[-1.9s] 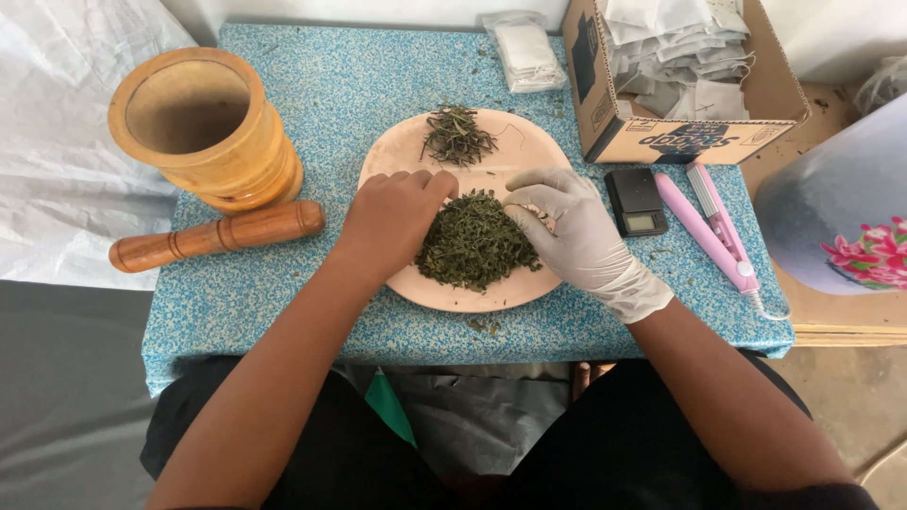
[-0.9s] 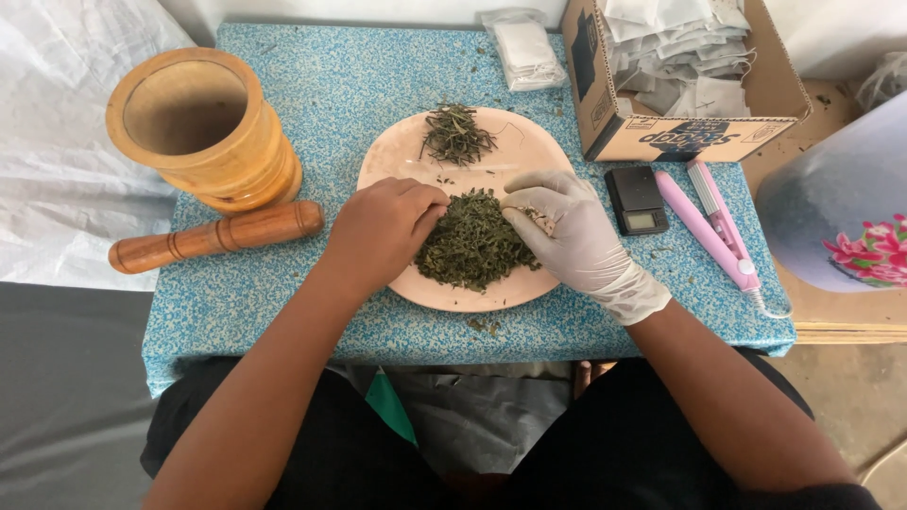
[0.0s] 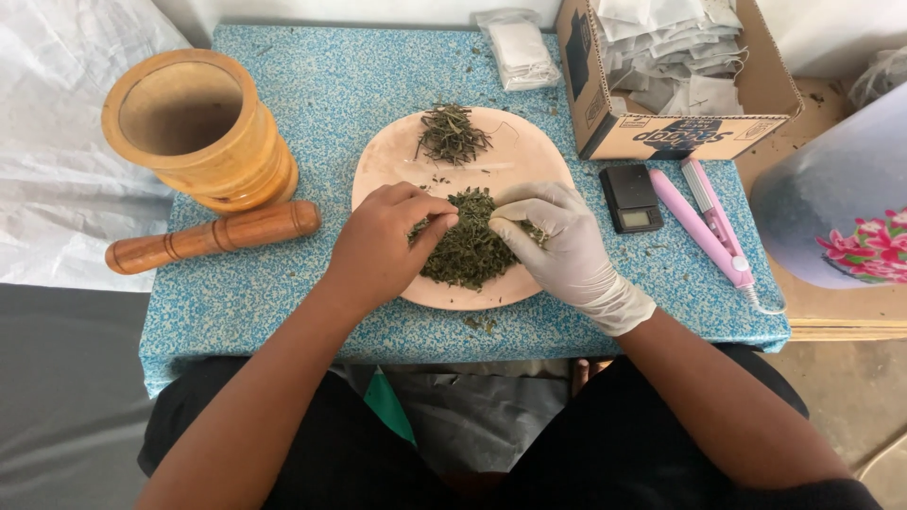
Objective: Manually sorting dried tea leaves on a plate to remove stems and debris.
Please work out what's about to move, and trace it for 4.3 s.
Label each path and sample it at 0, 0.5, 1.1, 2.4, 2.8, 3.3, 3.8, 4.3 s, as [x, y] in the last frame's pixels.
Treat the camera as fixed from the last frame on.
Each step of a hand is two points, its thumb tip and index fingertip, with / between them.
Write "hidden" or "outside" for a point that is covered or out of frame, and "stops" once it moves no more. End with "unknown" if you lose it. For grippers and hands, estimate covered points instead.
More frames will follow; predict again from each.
left hand: [449, 217]/[452, 216] [465, 218]/[470, 212] [470, 251]/[470, 200] [464, 248]/[463, 234] [473, 246]/[471, 222] [464, 236]/[464, 190] [463, 242]/[457, 207] [437, 272]/[434, 223]
right hand: [494, 219]/[493, 214] [487, 218]/[486, 212] [493, 222]/[494, 215] [508, 275]/[509, 272] [502, 235]/[495, 226] [475, 157]/[474, 164] [461, 125]/[457, 119] [538, 243]/[508, 202]

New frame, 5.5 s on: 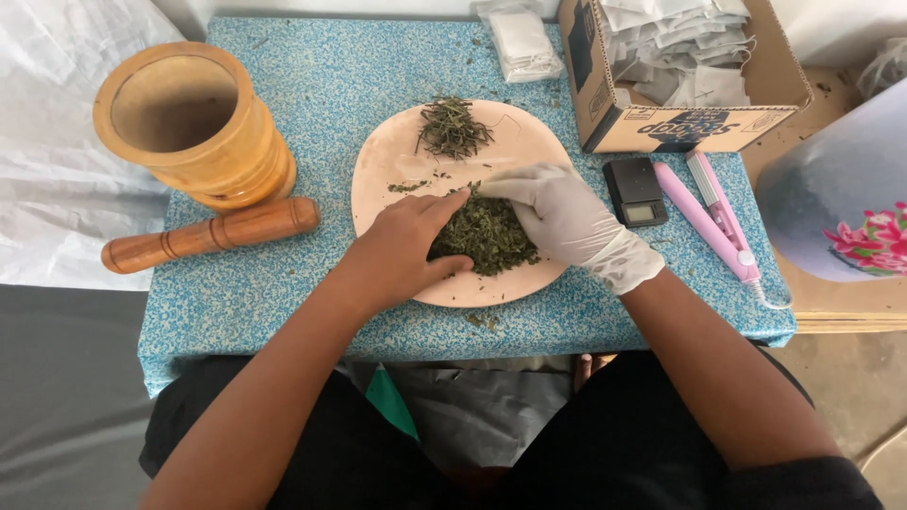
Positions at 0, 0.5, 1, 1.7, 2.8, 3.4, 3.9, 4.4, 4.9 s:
left hand: [471, 261]/[464, 192] [469, 261]/[449, 155] [462, 213]/[470, 201] [462, 228]/[464, 210] [458, 236]/[456, 232] [458, 238]/[456, 229] [457, 245]/[456, 214] [432, 262]/[449, 201] [450, 220]/[452, 205]
right hand: [517, 194]/[479, 191] [505, 196]/[468, 195] [514, 209]/[486, 200] [484, 166]/[473, 161] [475, 199]/[459, 194] [470, 209]/[467, 201] [507, 231]/[483, 194] [508, 253]/[492, 204] [489, 227]/[482, 199]

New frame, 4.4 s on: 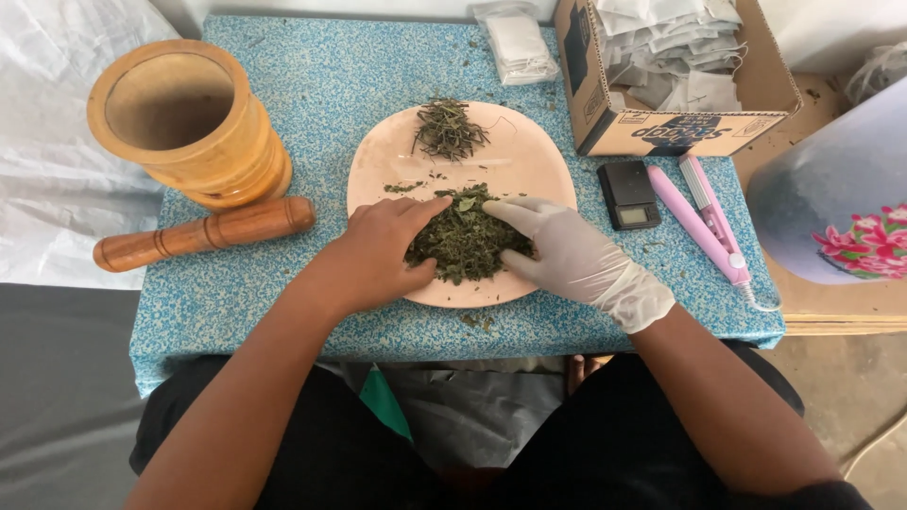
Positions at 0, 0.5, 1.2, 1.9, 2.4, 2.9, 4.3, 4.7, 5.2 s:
left hand: [428, 262]/[445, 202] [446, 221]/[449, 206] [432, 196]/[443, 201] [448, 203]/[457, 216] [445, 198]/[453, 210] [460, 234]/[443, 224] [460, 227]/[460, 212] [457, 230]/[455, 228] [460, 225]/[462, 224]
right hand: [504, 254]/[488, 205] [485, 228]/[478, 200] [496, 223]/[489, 210] [478, 220]/[477, 199] [487, 213]/[484, 207] [487, 220]/[486, 216] [493, 216]/[488, 208] [489, 220]/[485, 213] [480, 223]/[478, 212]

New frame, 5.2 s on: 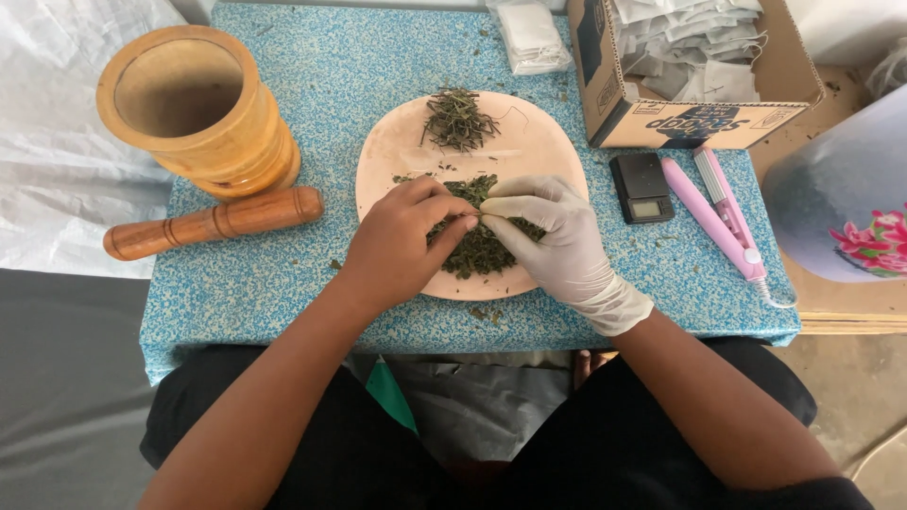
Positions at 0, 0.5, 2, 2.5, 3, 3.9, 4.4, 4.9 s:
left hand: [468, 218]/[470, 218] [464, 214]/[464, 215] [458, 228]/[465, 200] [439, 262]/[436, 199] [425, 230]/[432, 208] [447, 247]/[450, 227] [461, 226]/[461, 223] [455, 228]/[455, 217]
right hand: [488, 216]/[486, 205] [498, 213]/[493, 209] [473, 102]/[469, 104] [525, 194]/[484, 176] [529, 207]/[512, 197] [481, 238]/[476, 232] [489, 226]/[482, 217] [495, 215]/[488, 206]

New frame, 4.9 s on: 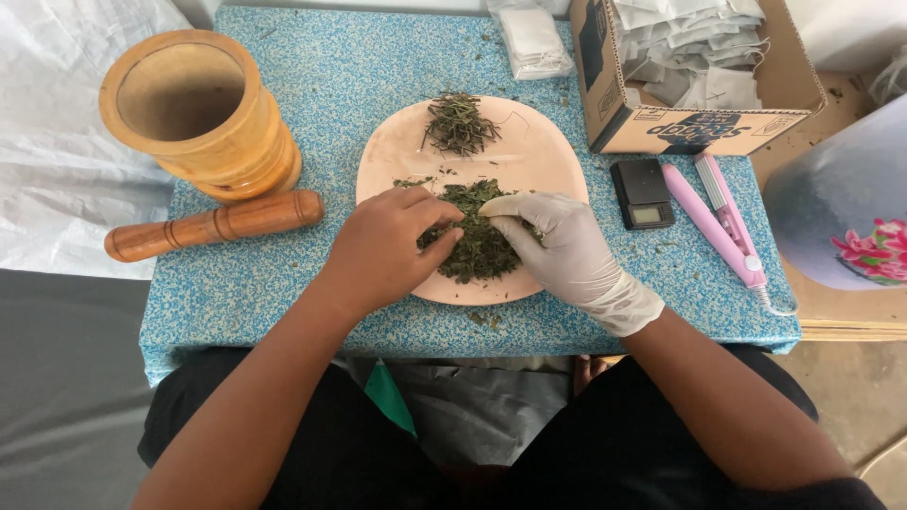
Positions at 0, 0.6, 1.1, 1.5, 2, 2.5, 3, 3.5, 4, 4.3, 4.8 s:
left hand: [456, 230]/[456, 220] [471, 257]/[459, 186] [469, 249]/[470, 206] [457, 241]/[474, 210] [453, 239]/[464, 208] [452, 233]/[452, 206] [451, 252]/[457, 227] [457, 231]/[462, 215] [460, 223]/[460, 220] [454, 218]/[459, 211] [467, 228]/[464, 229]
right hand: [497, 218]/[489, 209] [524, 237]/[512, 200] [522, 231]/[510, 205] [519, 239]/[504, 198] [510, 241]/[495, 213] [515, 240]/[506, 194] [496, 267]/[494, 210] [501, 240]/[496, 212] [501, 227]/[499, 212] [503, 227]/[495, 206] [495, 230]/[485, 218]

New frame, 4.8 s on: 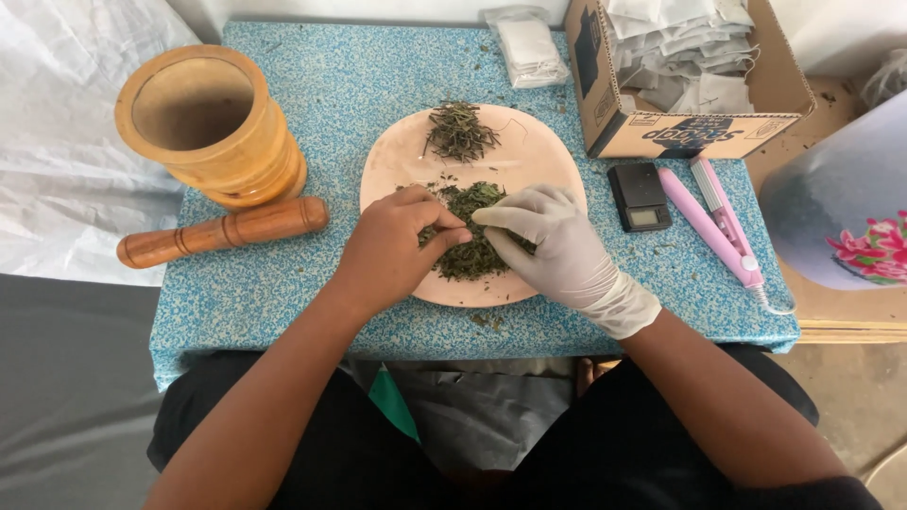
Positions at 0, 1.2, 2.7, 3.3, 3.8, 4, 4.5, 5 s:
left hand: [463, 230]/[460, 231] [456, 219]/[459, 221] [485, 248]/[465, 191] [421, 256]/[438, 218] [440, 246]/[457, 225] [423, 208]/[451, 191] [438, 200]/[457, 177] [459, 205]/[465, 191]
right hand: [491, 231]/[480, 221] [491, 219]/[487, 196] [485, 205]/[483, 195] [530, 223]/[526, 220] [518, 225]/[506, 220] [517, 213]/[505, 204] [515, 212]/[505, 203] [507, 214]/[500, 202]

